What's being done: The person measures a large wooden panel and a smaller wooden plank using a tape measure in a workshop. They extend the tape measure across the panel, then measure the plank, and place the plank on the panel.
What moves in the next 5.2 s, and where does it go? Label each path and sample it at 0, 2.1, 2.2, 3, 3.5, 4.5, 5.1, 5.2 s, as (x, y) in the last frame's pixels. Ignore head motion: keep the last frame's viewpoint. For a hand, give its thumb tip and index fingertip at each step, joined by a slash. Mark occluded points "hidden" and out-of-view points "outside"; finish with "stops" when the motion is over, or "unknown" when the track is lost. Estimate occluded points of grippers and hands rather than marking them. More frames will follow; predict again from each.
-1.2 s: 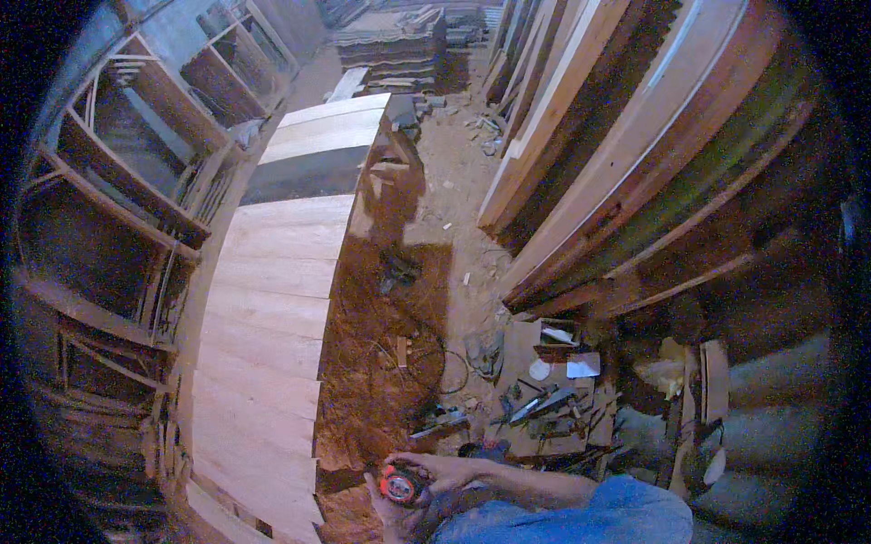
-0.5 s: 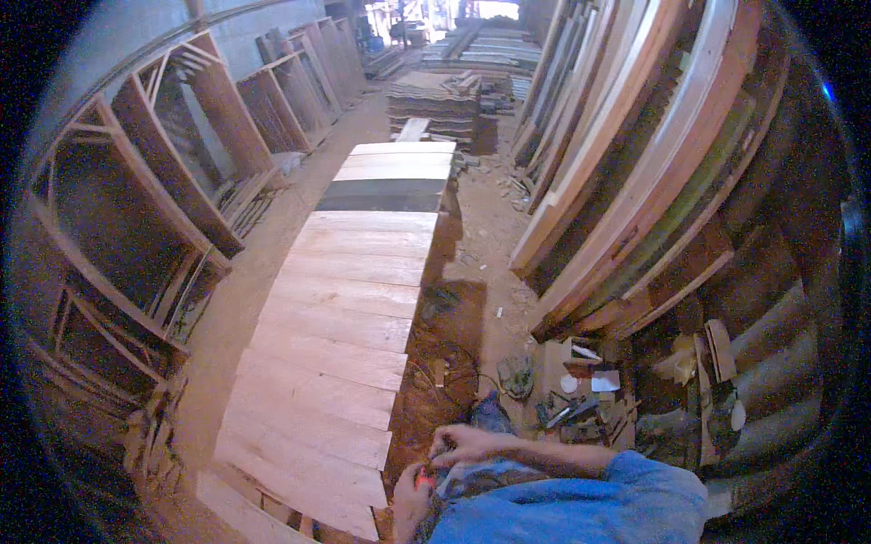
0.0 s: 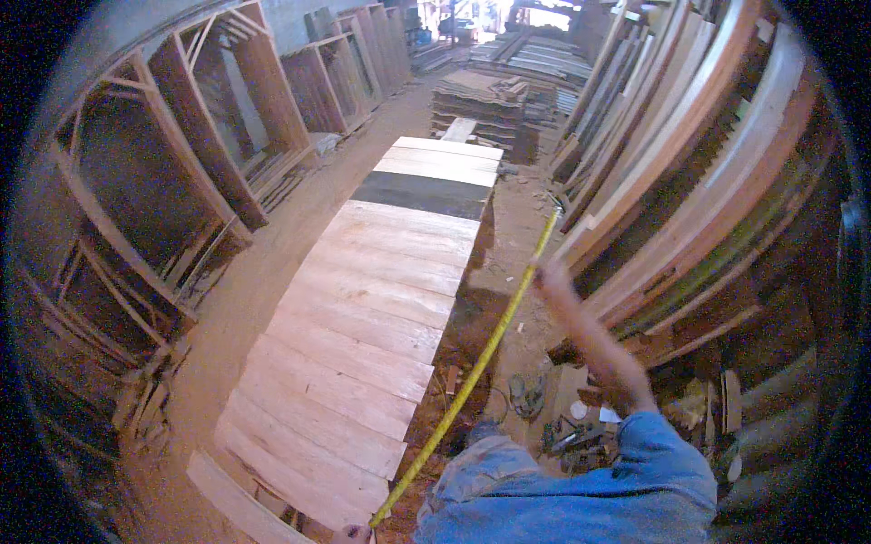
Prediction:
red tape measure with yellow blade: (362, 534) outside outside outside outside outside stops
wooden plank with one dark face: (238, 506) (238, 506) (238, 506) (238, 506) (238, 506) (255, 520) stops
left hand: (365, 525)/(362, 529) (358, 535)/outside (358, 537)/outside outside outside outside outside outside
right hand: (534, 264)/(535, 270) (515, 346)/(513, 344) (515, 351)/(513, 349) (529, 376)/(525, 374) (509, 382)/(510, 382) (512, 382)/(511, 379) stops

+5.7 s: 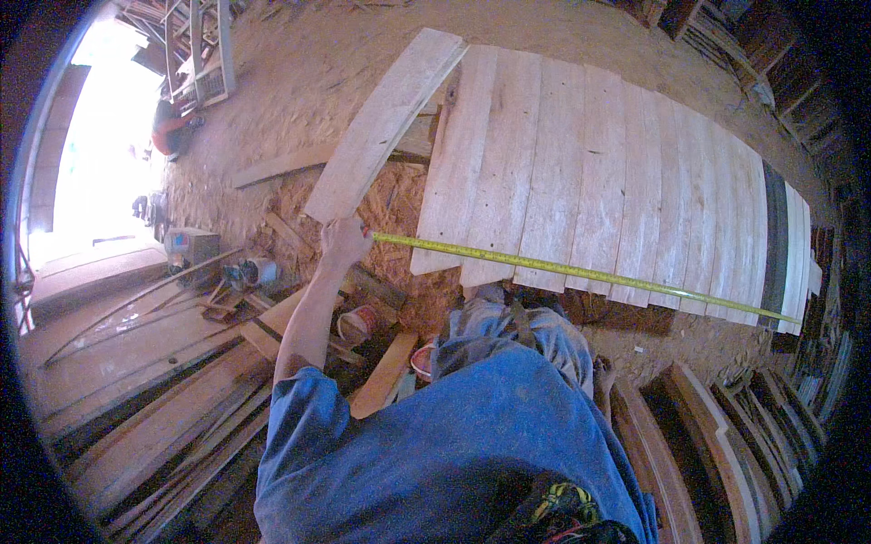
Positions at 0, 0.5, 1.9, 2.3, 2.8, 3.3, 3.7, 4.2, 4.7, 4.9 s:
red tape measure with yellow blade: (361, 235) (354, 234) (338, 238) (341, 240) stops
left hand: (370, 232)/(358, 233) (361, 233)/(354, 234) (346, 236)/(334, 238) (350, 238)/(340, 238) (353, 238)/(340, 234) stops

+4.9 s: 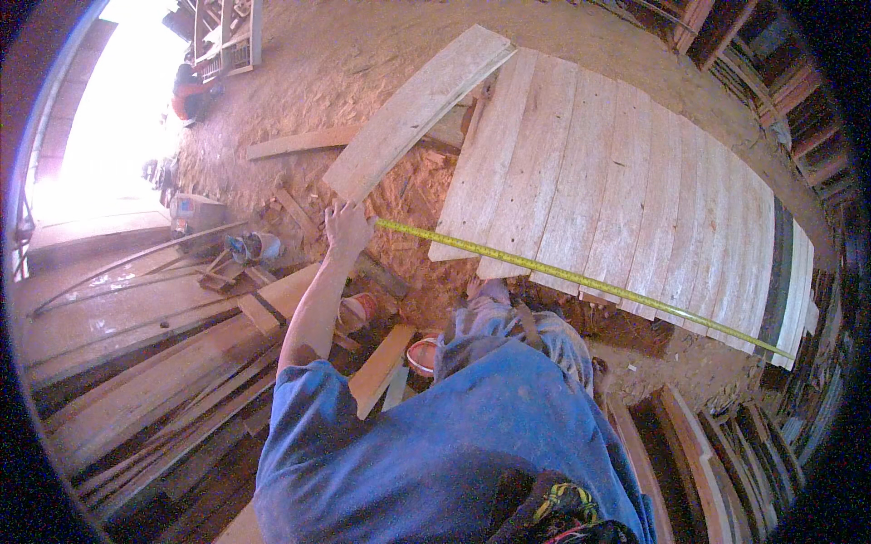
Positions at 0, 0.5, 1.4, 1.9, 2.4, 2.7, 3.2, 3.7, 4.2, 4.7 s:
red tape measure with yellow blade: (363, 220) (363, 220) (368, 222) (491, 287) (480, 301) (496, 309) (538, 270) (570, 313) (554, 289) (540, 165)
wooden plank with one dark face: (412, 110) (412, 110) (412, 110) (412, 110) (412, 110) (412, 110) (412, 110) (418, 102) (424, 116) (423, 189)
left hand: (374, 217)/(360, 211) (374, 218)/(359, 214) (382, 222)/(368, 216) (501, 294)/(492, 287) (494, 313)/(483, 301) (517, 311)/(500, 306) (545, 244)/(541, 243) (458, 114)/(411, 81) (428, 152)/(390, 114) (402, 251)/(382, 199)
right hand: (593, 362)/(595, 362) (593, 359)/(595, 356) (602, 358)/(608, 350) (681, 345)/(675, 329) (714, 334)/(720, 322) (710, 306)/(702, 291) (548, 275)/(553, 249) (593, 306)/(578, 294) (564, 284)/(560, 276) (525, 181)/(551, 152)

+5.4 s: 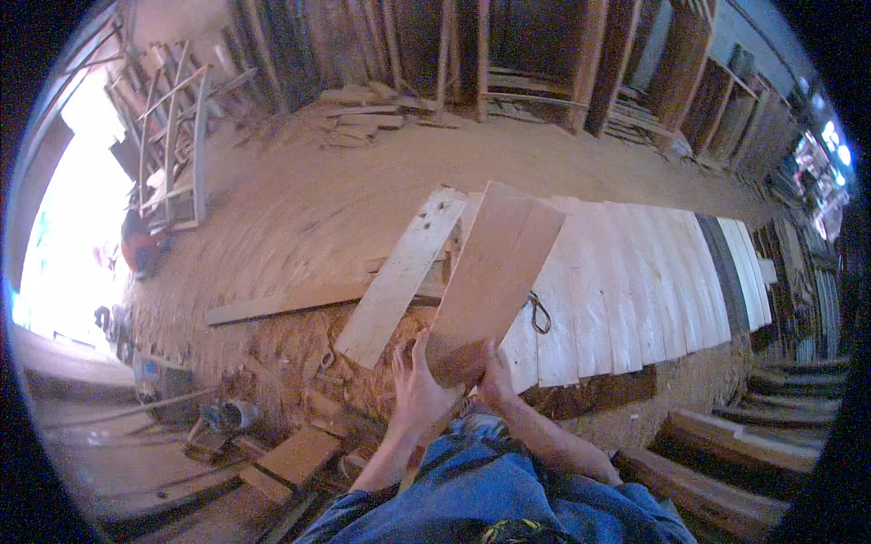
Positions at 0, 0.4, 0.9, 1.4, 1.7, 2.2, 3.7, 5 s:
red tape measure with yellow blade: (517, 295) (518, 295) (518, 295) (511, 295) (519, 299) (530, 356) (593, 369) (619, 352)
wooden plank with one dark face: (487, 288) (519, 319) (470, 299) (457, 306) (444, 288) (493, 312) (520, 346) (425, 292)
left hand: (463, 383)/(419, 338) (475, 423)/(471, 373) (458, 360)/(447, 332) (433, 341)/(463, 341) (430, 363)/(442, 335) (479, 386)/(462, 338) (476, 452)/(486, 391) (411, 307)/(418, 299)
right hand: (487, 341)/(471, 334) (532, 316)/(503, 315) (469, 339)/(470, 325) (503, 310)/(515, 279) (504, 309)/(516, 290) (517, 384)/(502, 326) (569, 384)/(579, 333) (608, 368)/(607, 329)

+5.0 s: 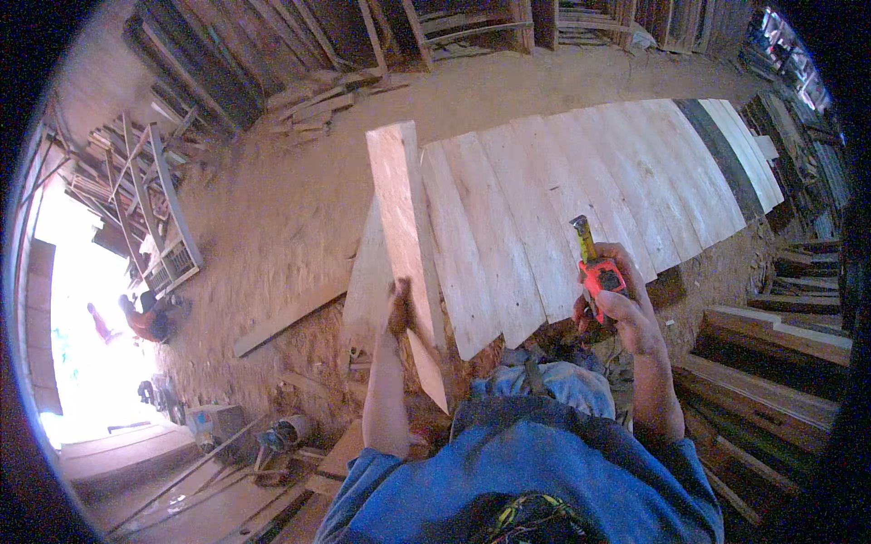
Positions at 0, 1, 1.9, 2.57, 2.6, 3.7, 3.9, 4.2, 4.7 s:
red tape measure with yellow blade: (602, 282) (550, 350) (551, 341) (646, 285) (649, 288) (636, 284) (612, 302) (532, 349) (490, 380)
wooden plank with one dark face: (411, 258) (491, 306) (494, 302) (500, 304) (505, 311) (466, 297) (406, 278) (380, 278) (404, 274)
left hand: (396, 279)/(404, 267) (471, 300)/(499, 326) (477, 292)/(502, 321) (464, 351)/(459, 338) (463, 358)/(460, 343) (446, 340)/(428, 324) (392, 302)/(388, 298) (362, 270)/(396, 273) (401, 251)/(440, 262)
right hand: (596, 300)/(589, 253) (537, 373)/(532, 324) (539, 363)/(537, 315) (631, 312)/(630, 255) (636, 314)/(634, 254) (637, 307)/(636, 235) (620, 309)/(617, 248) (527, 359)/(509, 328) (470, 392)/(472, 377)

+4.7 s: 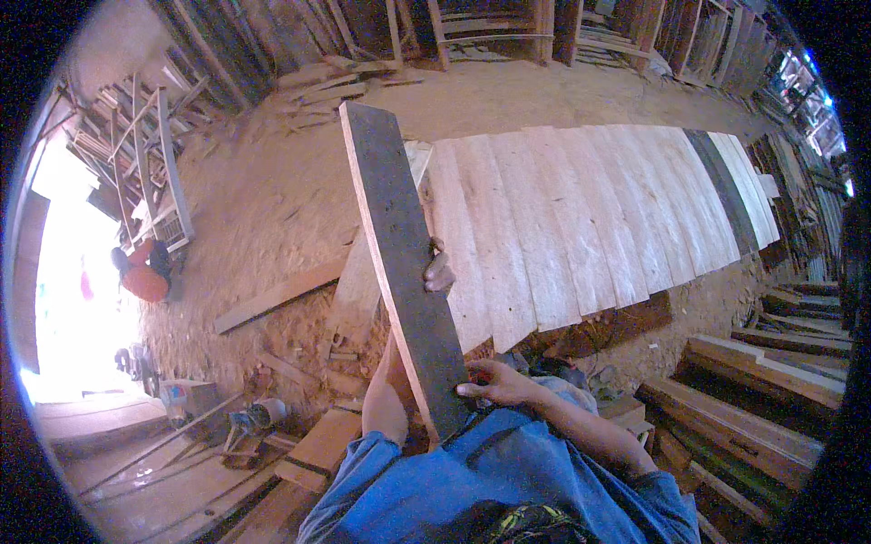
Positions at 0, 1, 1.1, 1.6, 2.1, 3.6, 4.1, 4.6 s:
red tape measure with yellow blade: (479, 381) (490, 380) (488, 381) (493, 383) hidden (441, 276) (373, 242) (378, 244)
wooden plank with one dark face: (406, 265) (439, 249) (434, 252) (446, 259) (489, 247) (497, 229) stops
left hand: (405, 241)/(442, 258) (419, 213)/(451, 227) (419, 214)/(449, 226) (427, 222)/(446, 224) (494, 262)/(476, 246) (453, 278)/(440, 275) (385, 246)/(366, 232) (518, 280)/(476, 240)
right hand: (459, 391)/(461, 376) (479, 409)/(471, 357) (479, 410)/(473, 355) (477, 409)/(478, 348) (479, 379)/(493, 331) (521, 338)/(531, 308) (524, 357)/(525, 342) (524, 349)/(529, 332)

